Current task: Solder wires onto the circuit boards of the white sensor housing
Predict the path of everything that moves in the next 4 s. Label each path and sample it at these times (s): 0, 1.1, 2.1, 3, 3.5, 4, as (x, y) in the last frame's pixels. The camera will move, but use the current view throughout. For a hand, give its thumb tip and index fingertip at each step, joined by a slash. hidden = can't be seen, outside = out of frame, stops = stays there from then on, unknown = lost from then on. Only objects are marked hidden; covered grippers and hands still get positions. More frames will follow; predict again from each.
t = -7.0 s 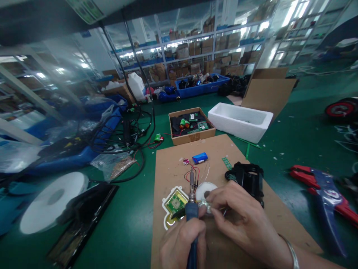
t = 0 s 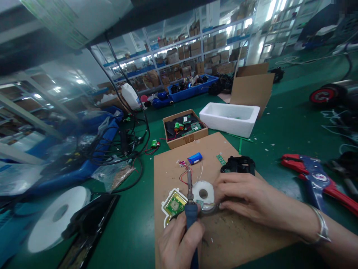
small green circuit board: (207, 207) (202, 207) (201, 205) (199, 208) (203, 209) hidden
right hand: (222, 204)/(217, 207) (211, 206)/(208, 211) (211, 211)/(210, 219) stops

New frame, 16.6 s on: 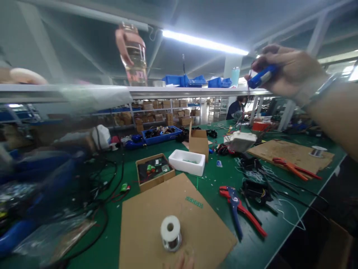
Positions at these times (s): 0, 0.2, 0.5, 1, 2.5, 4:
white sensor housing with circuit board: (242, 141) (189, 178) (160, 193) (162, 189) (174, 187) (158, 198)
blue battery pack: (263, 76) (220, 113) (185, 160) (187, 179) stops
small blue wired circuit board: (219, 164) (157, 190) (134, 220) hidden hidden (184, 218)
right hand: (262, 59)/(256, 54) (212, 104)/(208, 101) (179, 154)/(179, 156) (176, 188)/(172, 188) (173, 192)/(173, 186) (170, 199)/(162, 193)

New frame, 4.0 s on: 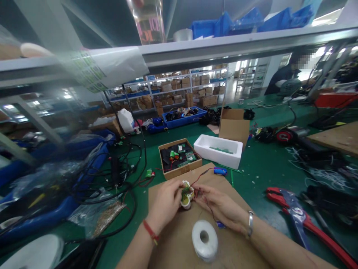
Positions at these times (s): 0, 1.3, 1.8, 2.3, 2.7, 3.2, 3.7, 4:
white sensor housing with circuit board: (186, 195) (179, 200) (176, 203) (172, 205) (181, 207) (193, 209) stops
left hand: (179, 190)/(185, 191) (195, 201)/(192, 196) (197, 204)/(192, 201) (196, 202)/(194, 199) (197, 204)/(198, 203) (195, 198)/(195, 202) stops
right hand: (202, 201)/(191, 190) (198, 202)/(195, 194) (197, 202)/(196, 199) (208, 192)/(202, 187) (201, 199)/(201, 199) (202, 193)/(199, 198) (201, 196)/(199, 198) (202, 197)/(198, 196)

